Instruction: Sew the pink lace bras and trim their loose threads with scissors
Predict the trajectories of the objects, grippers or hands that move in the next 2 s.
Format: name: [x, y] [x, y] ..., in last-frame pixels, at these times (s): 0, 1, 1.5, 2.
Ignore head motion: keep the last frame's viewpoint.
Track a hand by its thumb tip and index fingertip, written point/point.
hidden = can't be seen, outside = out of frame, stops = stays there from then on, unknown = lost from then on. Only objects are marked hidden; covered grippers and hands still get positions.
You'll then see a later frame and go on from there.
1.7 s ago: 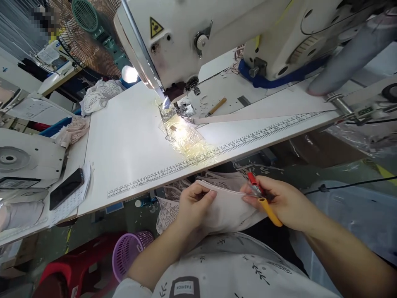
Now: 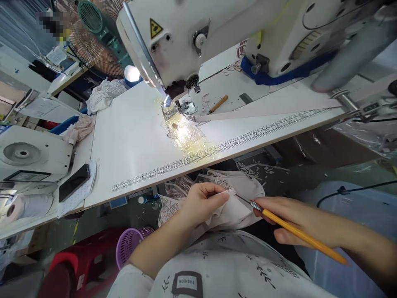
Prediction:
pale pink lace bra: [228, 211] [223, 211] [208, 214] [203, 220]
scissors with red and orange handles: [267, 213] [270, 198] [243, 105] [222, 106]
left hand: [234, 196]/[228, 200] [226, 193]/[222, 198] [214, 193]/[210, 188] [207, 197]/[205, 175]
right hand: [268, 233]/[269, 223] [258, 207]/[285, 210] [237, 114]/[264, 105] [208, 196]/[213, 196]

